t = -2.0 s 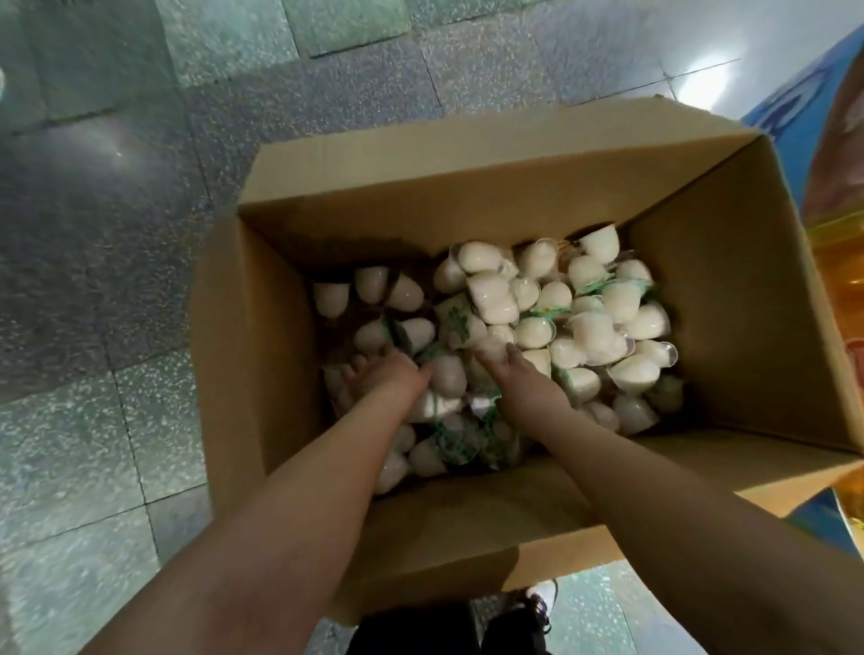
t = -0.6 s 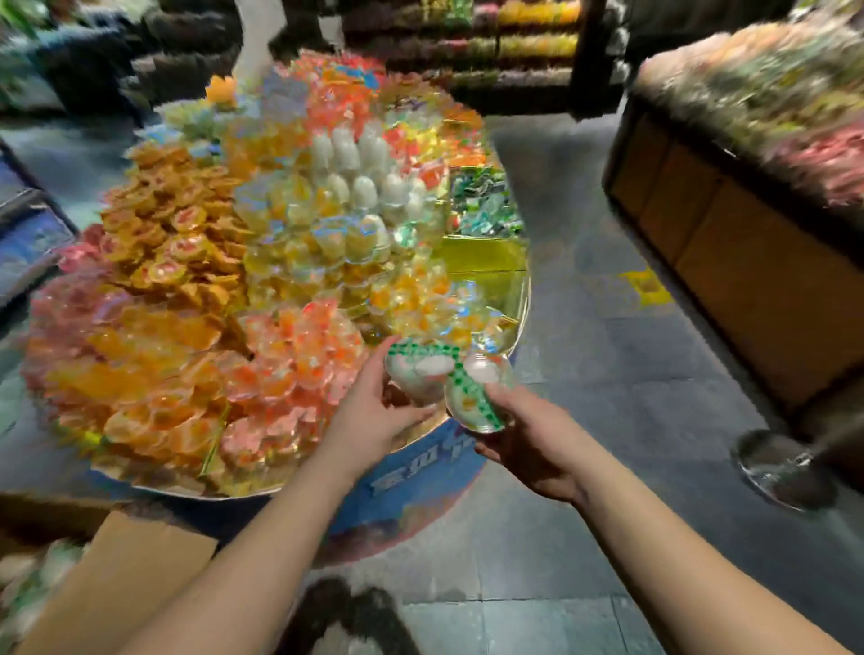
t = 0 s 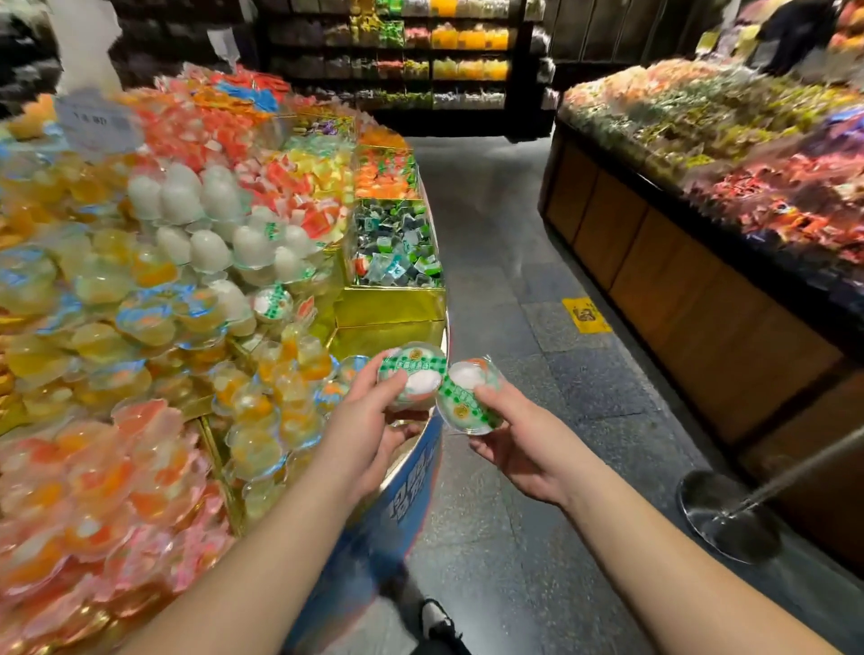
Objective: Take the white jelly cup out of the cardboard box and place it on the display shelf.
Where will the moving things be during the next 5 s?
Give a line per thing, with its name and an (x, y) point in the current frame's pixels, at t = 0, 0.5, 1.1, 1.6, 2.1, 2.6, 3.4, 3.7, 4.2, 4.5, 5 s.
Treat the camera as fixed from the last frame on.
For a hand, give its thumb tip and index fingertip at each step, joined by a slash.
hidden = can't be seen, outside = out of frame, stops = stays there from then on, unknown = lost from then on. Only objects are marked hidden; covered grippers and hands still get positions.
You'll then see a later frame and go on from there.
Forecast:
white jelly cup with green checked lid: (413, 375) (406, 322) (354, 339) (331, 356) (336, 338) stops
white jelly cup with green checked lid: (471, 396) (460, 304) (380, 319) (343, 333) (346, 321) hidden hidden hidden hidden hidden hidden
left hand: (408, 374)/(405, 349) (410, 317)/(398, 316) (358, 324)/(362, 332) (336, 346)/(337, 350) (336, 327)/(346, 332) (275, 307)/(281, 306) outside outside outside outside outside
right hand: (472, 395)/(461, 381) (458, 296)/(453, 308) (383, 309)/(383, 320) (345, 317)/(348, 334) (346, 307)/(357, 323) (302, 285)/(313, 293) outside outside outside outside outside

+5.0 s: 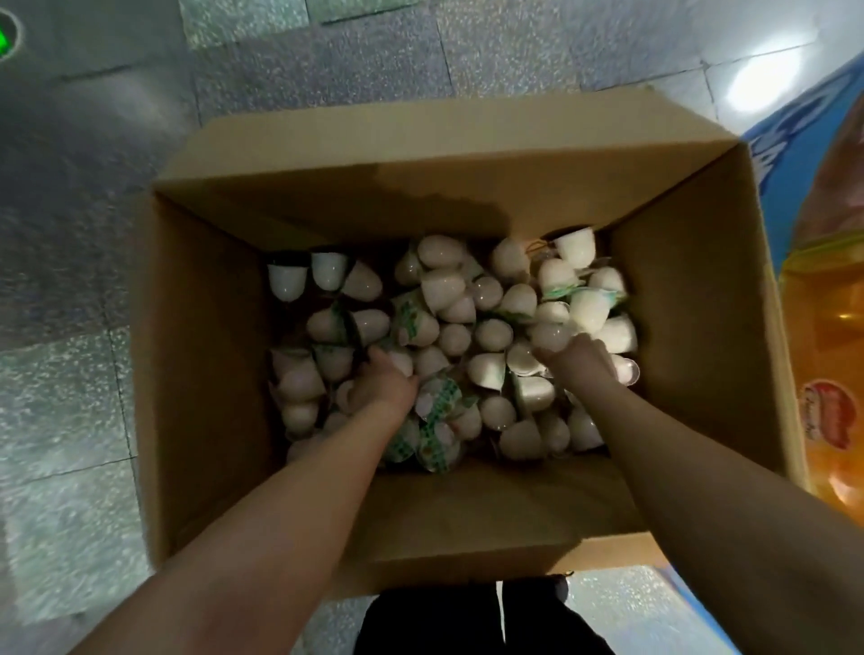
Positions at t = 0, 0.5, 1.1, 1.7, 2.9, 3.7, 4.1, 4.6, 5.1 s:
white jelly cup with green checked lid: (396, 362) (552, 396) outside hidden outside outside outside outside hidden
white jelly cup with green checked lid: (549, 338) (695, 425) outside hidden outside outside outside outside hidden
left hand: (418, 372)/(371, 350) (568, 439)/(557, 375) unknown
right hand: (531, 345)/(567, 344) (665, 459)/(671, 401) outside unknown

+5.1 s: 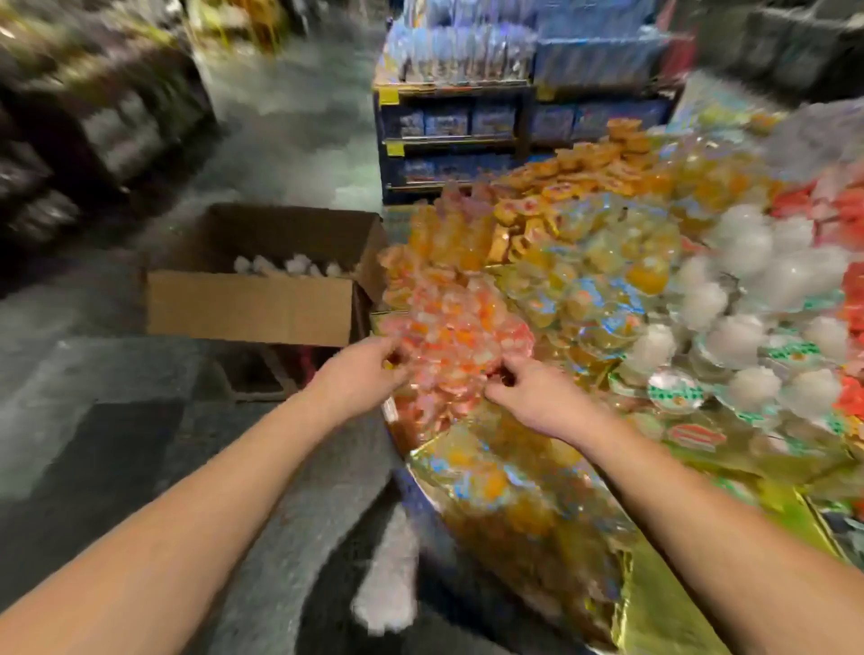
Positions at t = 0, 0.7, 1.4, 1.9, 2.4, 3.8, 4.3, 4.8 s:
white jelly cup with green checked lid: hidden hidden hidden (217, 267) (223, 281) (294, 386) (463, 550) (707, 637)
white jelly cup with green checked lid: hidden hidden hidden hidden hidden (297, 449) outside outside
left hand: (416, 367)/(407, 367) (211, 275)/(209, 281) (209, 244)/(207, 253) (230, 268)/(231, 273) (236, 283)/(231, 283) (296, 385)/(326, 379) (454, 538)/(499, 540) (678, 623)/(694, 631)
right hand: (485, 384)/(486, 380) (267, 278)/(278, 283) (283, 258)/(286, 260) (270, 266)/(283, 276) (276, 277)/(295, 281) (288, 444)/(317, 451) (466, 646)/(474, 643) outside

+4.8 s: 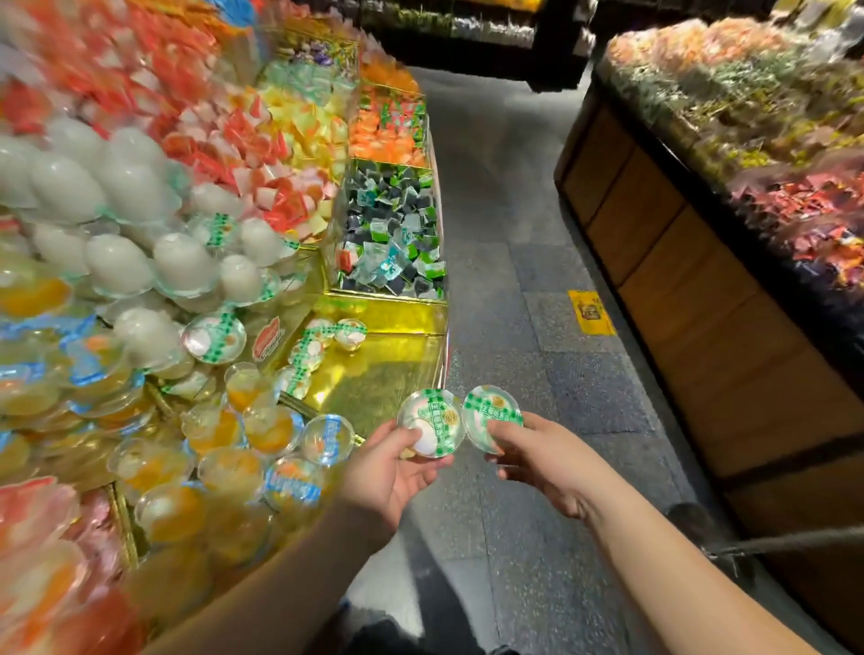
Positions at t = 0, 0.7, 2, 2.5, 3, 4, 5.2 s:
white jelly cup with green checked lid: (431, 421) (367, 363) (322, 395) (325, 389) stops
white jelly cup with green checked lid: (491, 417) (398, 336) (335, 363) stops
left hand: (420, 437)/(426, 427) (373, 370)/(373, 367) (327, 391)/(324, 406) (340, 361)/(339, 362) outside unknown
right hand: (486, 426)/(480, 426) (398, 339)/(399, 341) (330, 363)/(347, 367) (354, 340)/(365, 352) outside outside outside

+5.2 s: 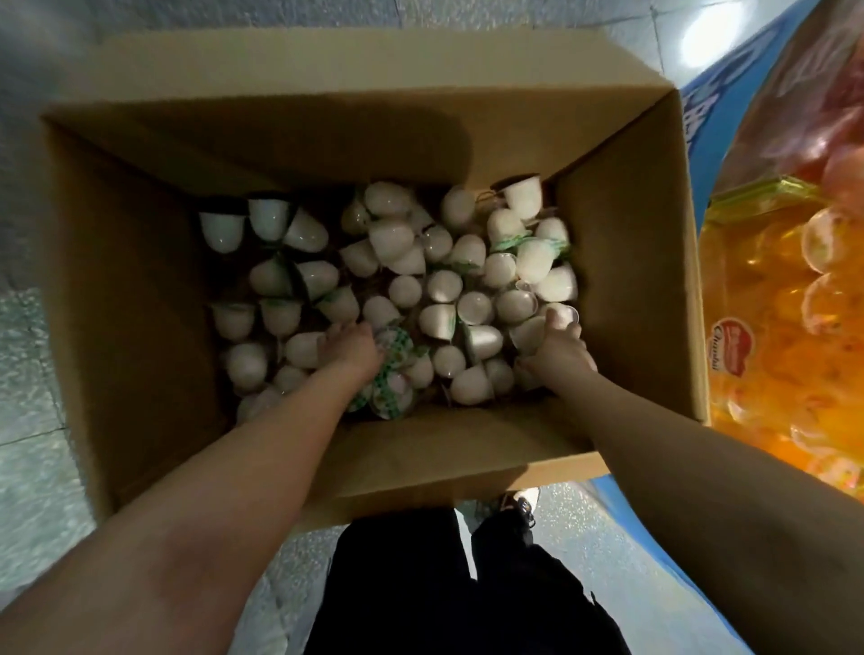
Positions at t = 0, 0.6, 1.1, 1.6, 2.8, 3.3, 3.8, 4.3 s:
white jelly cup with green checked lid: (389, 348) (407, 357) (499, 355) outside outside outside outside outside
white jelly cup with green checked lid: (559, 320) (536, 337) (585, 357) outside outside outside outside outside
left hand: (385, 342)/(366, 329) (401, 352)/(389, 358) (486, 366)/(486, 369) outside outside outside outside outside
right hand: (518, 360)/(553, 312) (555, 346)/(559, 311) (578, 371)/(605, 338) outside outside outside outside outside

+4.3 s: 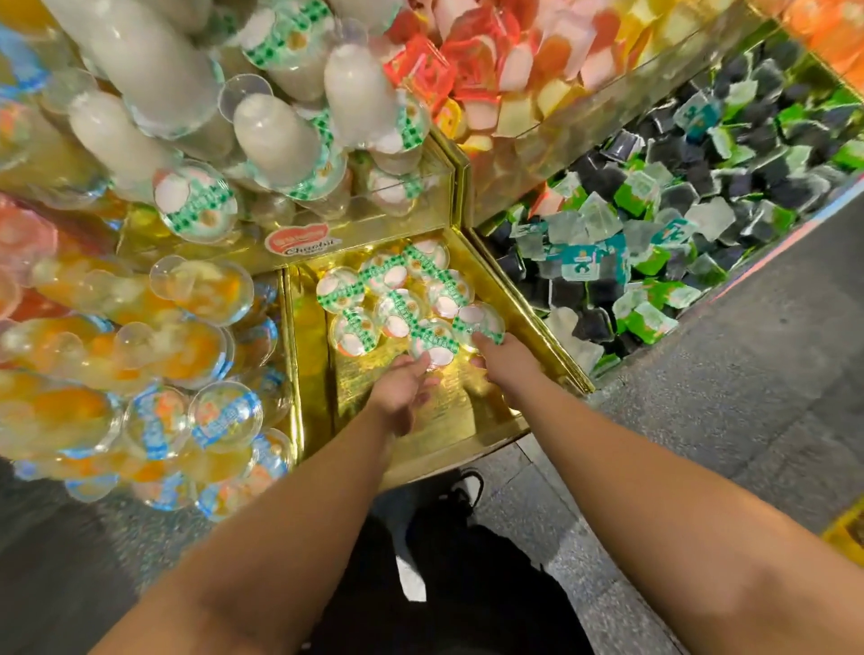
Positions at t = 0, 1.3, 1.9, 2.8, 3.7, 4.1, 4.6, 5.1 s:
left hand: (429, 354)/(425, 360) (25, 455)/(29, 474) outside outside outside outside outside outside
right hand: (475, 332)/(480, 338) (149, 381)/(180, 391) outside outside outside outside outside outside

